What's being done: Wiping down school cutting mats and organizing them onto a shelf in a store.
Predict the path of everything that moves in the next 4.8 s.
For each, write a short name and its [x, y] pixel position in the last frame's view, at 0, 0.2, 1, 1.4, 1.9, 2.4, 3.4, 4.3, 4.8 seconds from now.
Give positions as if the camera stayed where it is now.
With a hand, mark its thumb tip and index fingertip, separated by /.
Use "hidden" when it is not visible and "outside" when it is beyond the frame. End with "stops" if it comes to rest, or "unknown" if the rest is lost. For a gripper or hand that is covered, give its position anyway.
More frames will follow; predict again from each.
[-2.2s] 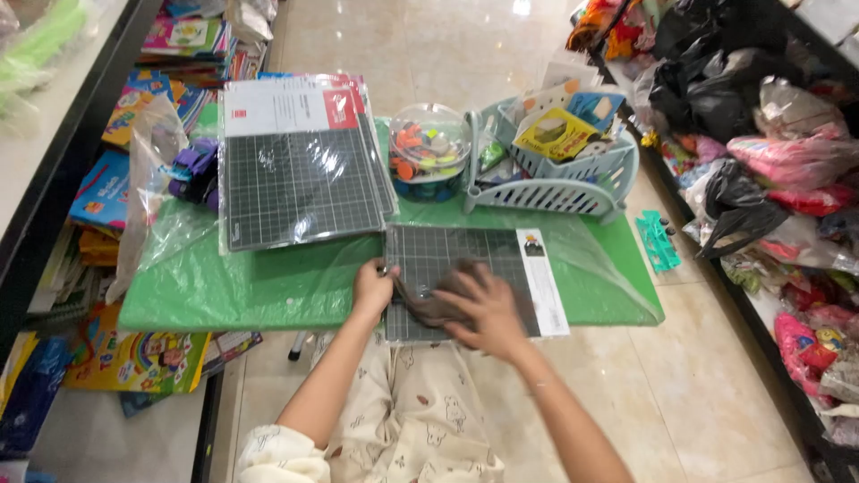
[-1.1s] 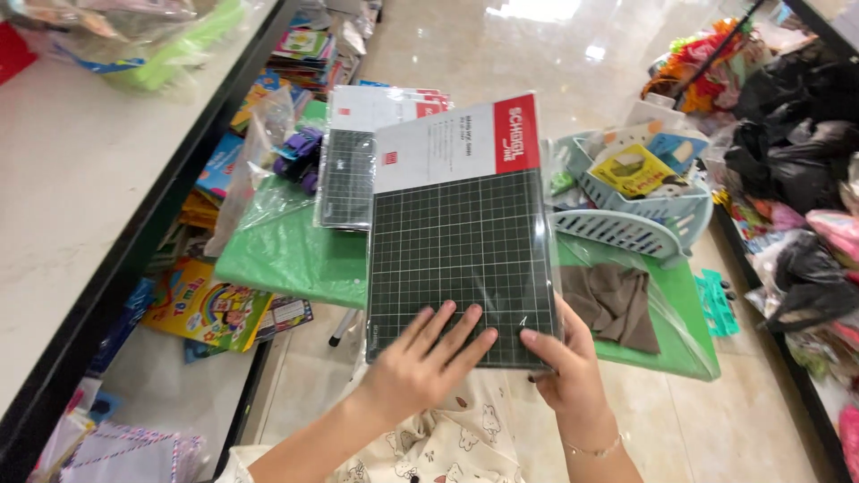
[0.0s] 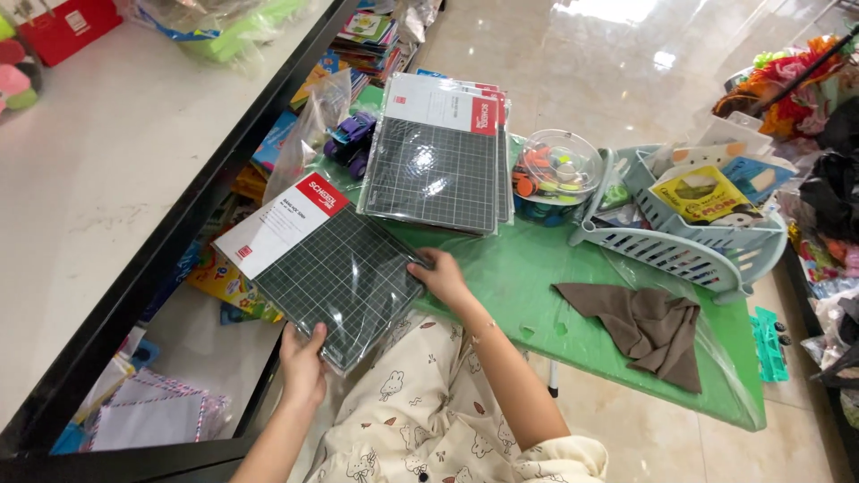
brown cloth: [644, 329] [644, 329] [644, 329] [644, 329] [644, 329] [644, 329] [666, 294] [564, 283] [514, 293]
wrapped dark green grid mat: [326, 271] [324, 261] [331, 250] [335, 241] [321, 214] stops
wrapped dark green grid mat: [435, 152] [435, 152] [435, 152] [448, 179] [466, 225] [455, 187] [533, 295] [534, 277] [531, 278]
left hand: [322, 326]/[311, 310] [323, 315]/[310, 301] [305, 307]/[287, 299] [353, 236]/[326, 223] [428, 252]/[415, 212] [404, 208]/[404, 195] [453, 302]/[464, 278] [460, 261]/[478, 245] [467, 248]/[470, 248]
right hand: [409, 267]/[413, 252] [407, 256]/[415, 241] [426, 234]/[411, 215] [458, 241]/[447, 216] [491, 328]/[478, 309] [478, 262]/[461, 241] [630, 276]/[661, 247] [516, 306]/[520, 269] [484, 320]/[486, 278]

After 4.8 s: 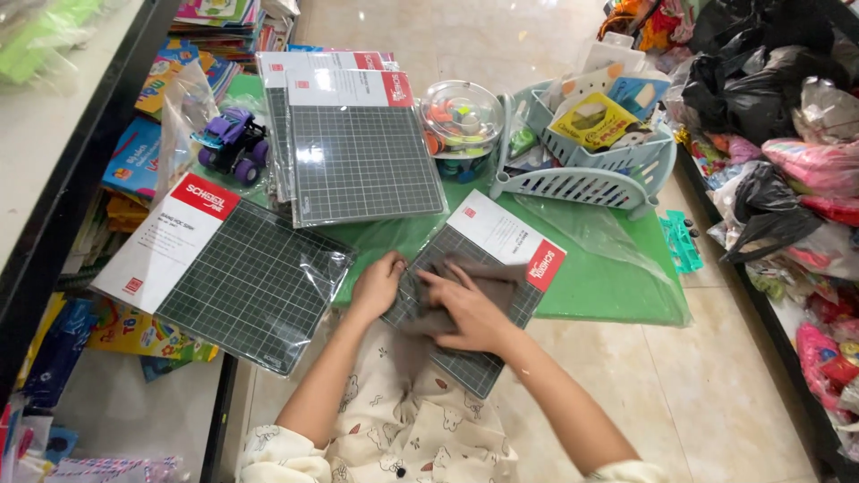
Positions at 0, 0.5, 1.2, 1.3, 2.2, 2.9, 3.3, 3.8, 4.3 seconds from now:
brown cloth: [459, 306] [481, 244] [493, 233] [474, 238] [498, 229] [451, 295] [501, 297] [460, 281] [509, 330]
wrapped dark green grid mat: [472, 291] [471, 295] [468, 295] [469, 295] [472, 294] [471, 291] [478, 289] [478, 291] [502, 263]
left hand: [400, 261]/[403, 259] [404, 268]/[408, 267] [397, 269]/[404, 264] [396, 268]/[402, 263] [382, 250]/[403, 269] [372, 245]/[378, 245] [411, 268]/[410, 263] [408, 272]/[410, 261] [410, 268]/[430, 274]
right hand: [437, 332]/[428, 290] [445, 242]/[465, 214] [452, 219]/[470, 196] [435, 239]/[446, 215] [455, 216]/[469, 194] [409, 327]/[401, 287] [479, 333]/[460, 292] [420, 312]/[427, 261] [493, 324]/[469, 303]

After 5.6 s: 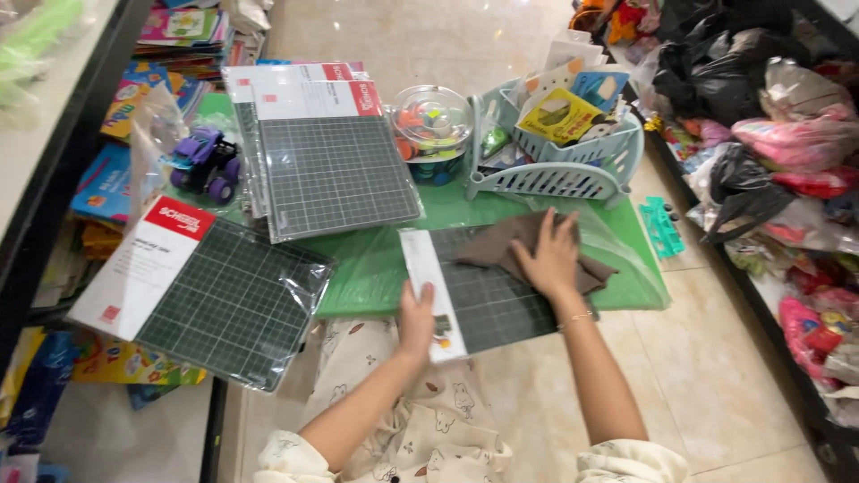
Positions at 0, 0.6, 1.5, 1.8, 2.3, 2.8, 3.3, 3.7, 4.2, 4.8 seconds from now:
brown cloth: [537, 252] [473, 272] [512, 269] [474, 244] [498, 305] [464, 250] [496, 298] [518, 237] [442, 279] [592, 258]
wrapped dark green grid mat: [494, 288] [481, 284] [479, 280] [476, 279] [482, 279] [482, 281] [488, 281] [487, 280] [481, 279] [493, 332]
left hand: [428, 285]/[421, 276] [376, 259]/[392, 258] [404, 270]/[389, 251] [376, 254]/[391, 247] [402, 261]/[390, 249] [383, 257]/[400, 275] [408, 261]/[406, 255] [404, 268]/[400, 250] [390, 253]/[404, 264] [441, 333]/[447, 327]
right hand: [515, 242]/[550, 206] [451, 281]/[451, 248] [486, 270]/[498, 239] [440, 237]/[453, 208] [470, 314]/[479, 276] [419, 251]/[432, 220] [465, 323]/[464, 280] [484, 231]/[500, 207] [424, 313]/[416, 279] [567, 268]/[575, 239]

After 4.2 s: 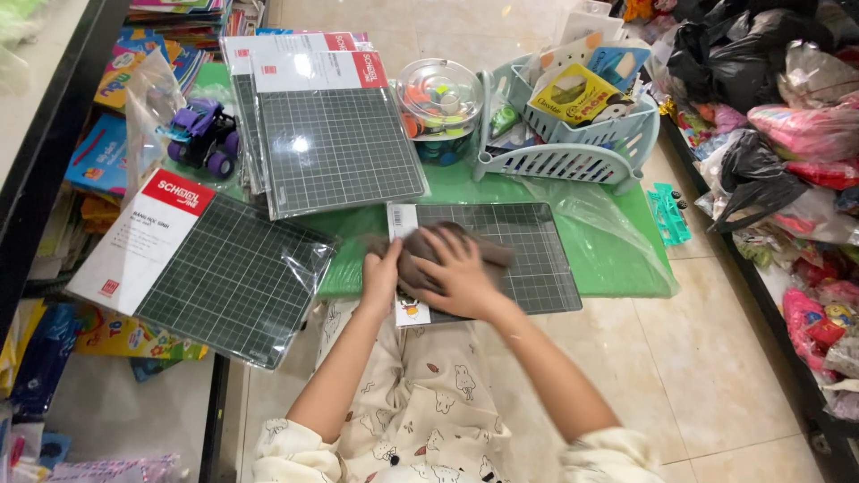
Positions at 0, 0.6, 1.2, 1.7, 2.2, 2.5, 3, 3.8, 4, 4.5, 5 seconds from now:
brown cloth: [440, 262] [593, 246] [584, 300] stops
wrapped dark green grid mat: [204, 267] [204, 267] [204, 267] [204, 267] [204, 267] [204, 267] [211, 265] [219, 262] [214, 298] [227, 276] [226, 288]
wrapped dark green grid mat: [481, 263] [492, 322] [524, 291] [361, 260] [214, 385] [217, 352] [214, 306] [187, 348] [189, 314] [214, 329] [203, 343]
wrapped dark green grid mat: [338, 133] [338, 133] [338, 133] [338, 133] [338, 133] [338, 133] [344, 159] [386, 215] [389, 205] [383, 203] [378, 207]
left hand: [389, 235]/[403, 247] [439, 315]/[444, 310] [499, 355]/[529, 330] [317, 345]/[316, 312] [241, 450]/[239, 430] [227, 398]/[236, 387] [234, 355]/[167, 353] [215, 327]/[114, 370] [237, 307]/[167, 317] [250, 266]/[163, 304] [253, 261]/[163, 299]
right hand: [422, 296]/[415, 262] [567, 254]/[577, 225] [564, 339]/[550, 295] [490, 331]/[472, 287] [350, 352]/[349, 345] [338, 301]/[345, 280] [371, 225]/[336, 198] [419, 278]/[405, 265] [422, 272]/[405, 259] [413, 275]/[392, 261] [344, 347]/[298, 332]

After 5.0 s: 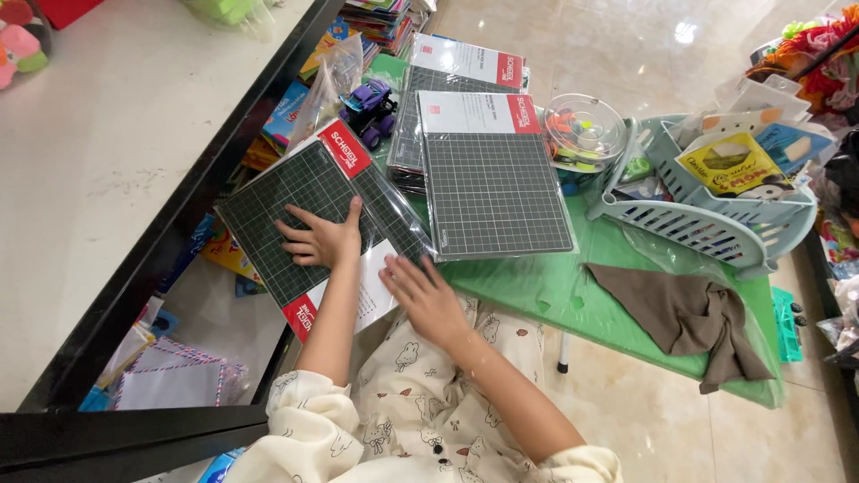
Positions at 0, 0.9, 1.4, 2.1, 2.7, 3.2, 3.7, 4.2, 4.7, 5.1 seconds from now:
brown cloth: [682, 317] [682, 317] [682, 317] [682, 317] [682, 317] [682, 317] [682, 317] [682, 317] [701, 300] [601, 270]
wrapped dark green grid mat: [338, 212] [324, 236] [325, 255] [328, 244] [332, 207] stops
wrapped dark green grid mat: [313, 244] [310, 269] [325, 247] [329, 236] [336, 203] stops
wrapped dark green grid mat: [493, 173] [493, 173] [493, 173] [493, 173] [496, 177] [491, 188] [632, 261] [584, 284] [544, 283] [533, 280]
left hand: [362, 201]/[287, 207] [271, 286]/[256, 268] [311, 267]/[299, 255] [305, 254]/[284, 247] [409, 252]/[392, 228] [449, 236]/[439, 215] [519, 262]/[514, 232] [537, 298]/[544, 279] [498, 251]/[494, 231] [488, 246]/[492, 226]
right hand: [413, 299]/[381, 269] [424, 279]/[375, 260] [417, 291]/[397, 235] [413, 296]/[417, 234] [542, 248]/[514, 233] [543, 249]/[538, 238] [646, 374]/[660, 352] [519, 385]/[530, 341] [677, 286]/[693, 273] [557, 297]/[559, 268]

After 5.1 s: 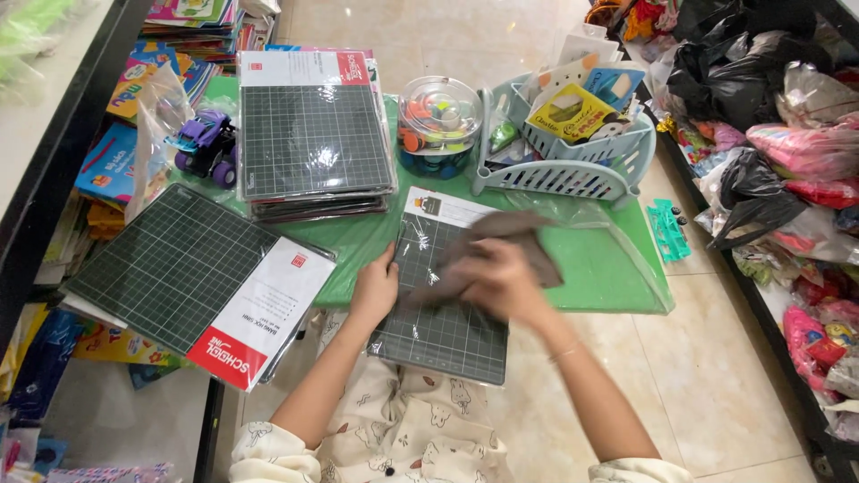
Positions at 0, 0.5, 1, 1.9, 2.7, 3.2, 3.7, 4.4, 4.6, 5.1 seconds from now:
brown cloth: [494, 262] [471, 238] [505, 250] [444, 230] [438, 224] [446, 302] [461, 237] [450, 310] [473, 304] [461, 234]
left hand: [396, 265]/[393, 243] [391, 265]/[390, 242] [395, 265]/[394, 246] [384, 252]/[390, 263] [383, 254]/[386, 251] [382, 257]/[367, 248] [382, 256]/[381, 252] [394, 265]/[378, 245] [397, 264]/[388, 249] [396, 264]/[390, 256]
right hand: [474, 292]/[465, 264] [430, 263]/[432, 223] [456, 252]/[482, 208] [410, 227]/[420, 199] [404, 224]/[417, 193] [409, 335]/[400, 290] [421, 236]/[434, 204] [407, 344]/[401, 303] [438, 341]/[427, 293] [425, 236]/[434, 202]

